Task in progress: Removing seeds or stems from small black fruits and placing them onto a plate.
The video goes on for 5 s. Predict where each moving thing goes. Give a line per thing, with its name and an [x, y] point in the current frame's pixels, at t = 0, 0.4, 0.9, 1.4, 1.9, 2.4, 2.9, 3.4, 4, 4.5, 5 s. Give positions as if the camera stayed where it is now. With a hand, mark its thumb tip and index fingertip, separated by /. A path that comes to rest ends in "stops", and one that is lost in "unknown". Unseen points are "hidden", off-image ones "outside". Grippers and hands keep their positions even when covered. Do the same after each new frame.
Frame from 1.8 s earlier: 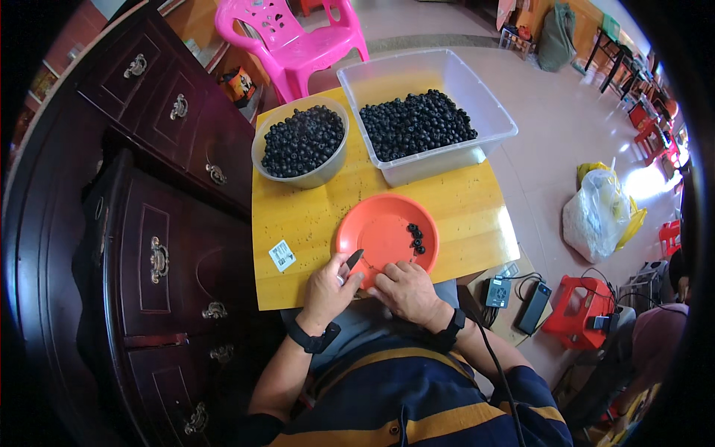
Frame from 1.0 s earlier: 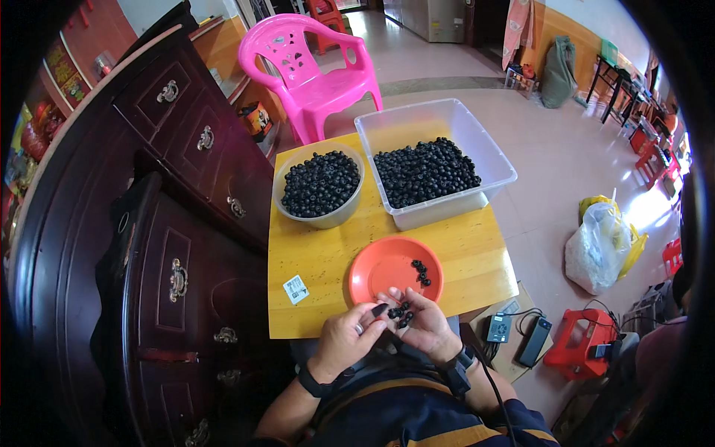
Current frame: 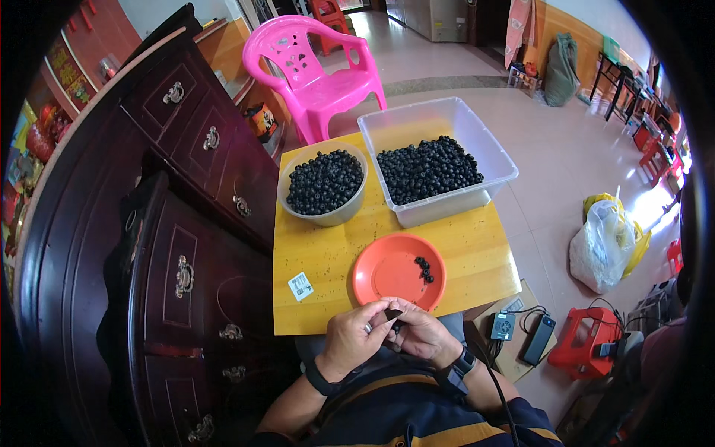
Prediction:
small dark-bladed knife: [390, 315] [380, 312] [379, 305] [383, 300] [386, 299] [391, 300] [392, 308] [395, 305] [383, 298] [402, 310] [314, 196]
left hand: [390, 317]/[389, 303] [389, 317]/[388, 305] [388, 314]/[385, 306] [388, 313]/[382, 304] [393, 313]/[378, 305] [402, 315]/[382, 304] [400, 318]/[380, 317] [392, 313]/[392, 301] [384, 307]/[381, 291] [392, 319]/[391, 306] [315, 209]/[306, 205]
right hand: [398, 305]/[384, 305] [396, 304]/[383, 306] [400, 301]/[391, 307] [407, 300]/[402, 303] [406, 297]/[400, 301] [401, 300]/[398, 305] [402, 301]/[399, 305] [401, 303]/[396, 304] [406, 301]/[387, 304] [401, 310]/[390, 310] [407, 300]/[393, 300]

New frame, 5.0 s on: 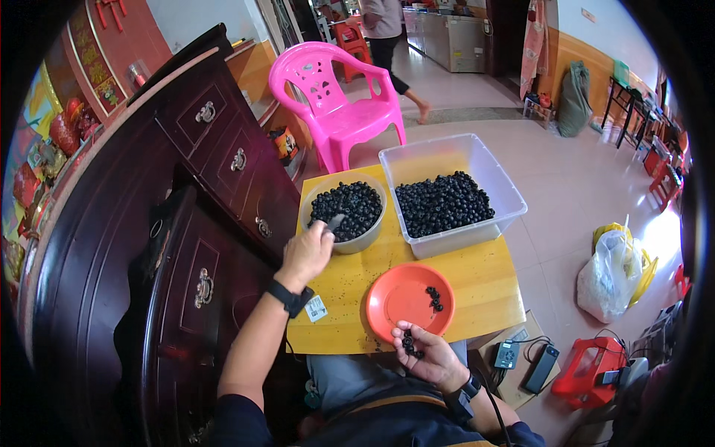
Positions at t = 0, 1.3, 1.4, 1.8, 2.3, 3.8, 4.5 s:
small dark-bladed knife: [334, 223] [388, 313] [395, 322] [403, 321] [396, 305] [403, 315] [363, 254]
handful of small black fruits: [410, 344] [412, 343] [412, 347] [420, 349] [427, 341] [416, 332] [411, 325]
left hand: [334, 236]/[326, 232] [389, 327]/[388, 309] [396, 337]/[395, 318] [409, 334]/[415, 318] [409, 317]/[411, 321] [407, 323]/[388, 323] [369, 266]/[360, 248]
right hand: [416, 326]/[402, 325] [411, 327]/[397, 324] [409, 331]/[395, 326] [413, 329]/[400, 326] [419, 317]/[418, 321] [409, 311]/[408, 313] [419, 298]/[402, 299]

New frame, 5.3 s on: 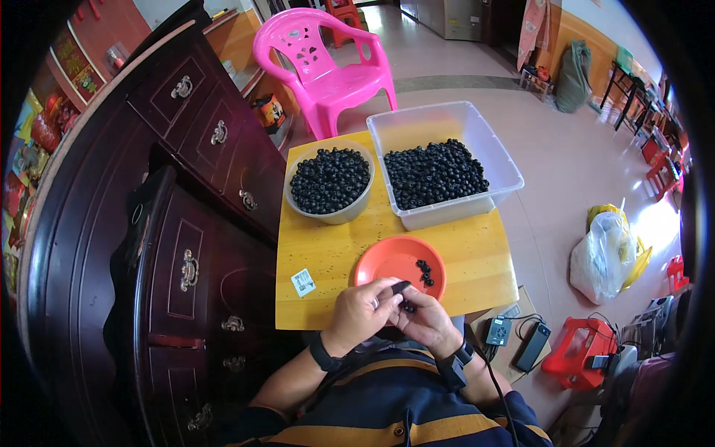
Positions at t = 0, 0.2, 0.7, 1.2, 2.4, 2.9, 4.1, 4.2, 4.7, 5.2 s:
small dark-bladed knife: [398, 287] [388, 290] [396, 300] [381, 286] [399, 292] [384, 271] [398, 288] [392, 286] [379, 288] [393, 293]
handful of small black fruits: [408, 306] [405, 315] [408, 320] [408, 310] [411, 314] [404, 313] hidden hidden [399, 296] [393, 300]
left hand: [401, 299]/[399, 283] [396, 296]/[397, 281] [394, 302]/[398, 284] [389, 296]/[383, 281] [403, 300]/[381, 299] [379, 276]/[374, 267] [397, 302]/[386, 294] [398, 303]/[389, 298] [388, 299]/[375, 292] [401, 305]/[378, 300]
right hand: [407, 285]/[392, 282] [404, 290]/[395, 286] [406, 290]/[399, 290] [410, 286]/[404, 288] [406, 289]/[403, 289] [404, 288]/[397, 289] stops

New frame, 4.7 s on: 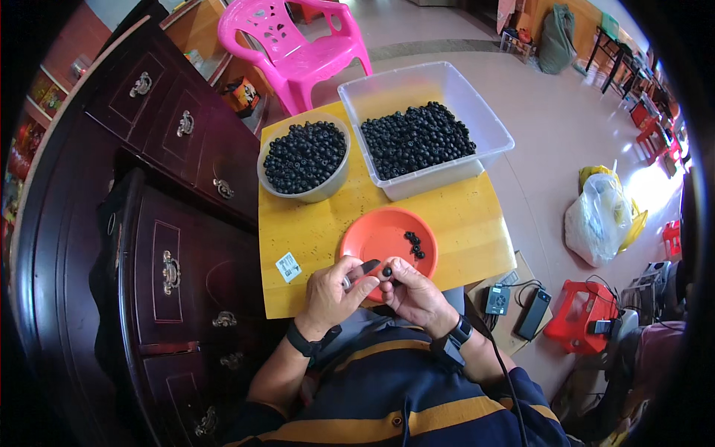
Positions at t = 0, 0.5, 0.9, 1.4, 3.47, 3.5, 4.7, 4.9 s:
small dark-bladed knife: [366, 267] [382, 272] stops
left hand: [377, 278]/[363, 272] [392, 284]/[367, 280] [392, 285]/[366, 283] [385, 282]/[378, 270] [384, 282]/[373, 273] [384, 282]/[372, 273] [394, 284]/[368, 281] [392, 288]/[366, 286]

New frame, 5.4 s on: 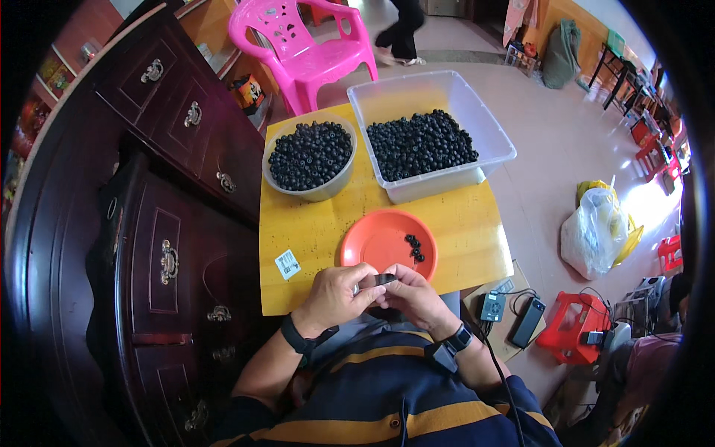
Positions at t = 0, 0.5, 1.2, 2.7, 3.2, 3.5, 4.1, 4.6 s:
small dark-bladed knife: [382, 279] [329, 218] [349, 248] [338, 250] [392, 277] stops
handful of small black fruits: [414, 248] hidden hidden [417, 271] [399, 286] [401, 288] stops
left hand: [381, 285]/[370, 278] [337, 232]/[323, 213] [349, 259]/[342, 252] [342, 260]/[332, 254] [393, 290]/[391, 267] [395, 287]/[395, 269] [391, 287]/[391, 271] [390, 281]/[397, 266]
right hand: [389, 276]/[387, 276] [398, 259]/[396, 237] [407, 271]/[406, 264] [428, 249]/[414, 259] [405, 262]/[384, 262] [397, 272]/[382, 264] stops

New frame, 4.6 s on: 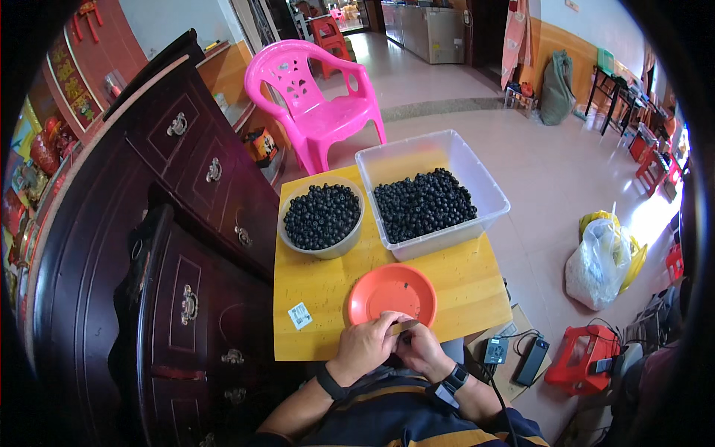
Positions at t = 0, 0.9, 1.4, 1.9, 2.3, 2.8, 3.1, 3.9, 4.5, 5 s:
small dark-bladed knife: [402, 326] [394, 322] [383, 320] [382, 320] [377, 316] [369, 306] [383, 312] stops
handful of small black fruits: [407, 339] [401, 334] [396, 339] [390, 344] [396, 342] [401, 327] [398, 330] [397, 342] stops
left hand: [395, 329]/[402, 315] [385, 326]/[387, 315] [378, 330]/[374, 321] [385, 330]/[377, 322] [387, 324]/[384, 322] [374, 321]/[368, 312] [385, 326]/[375, 325] [393, 328]/[373, 327] [394, 329]/[373, 327] [380, 319]/[377, 310]

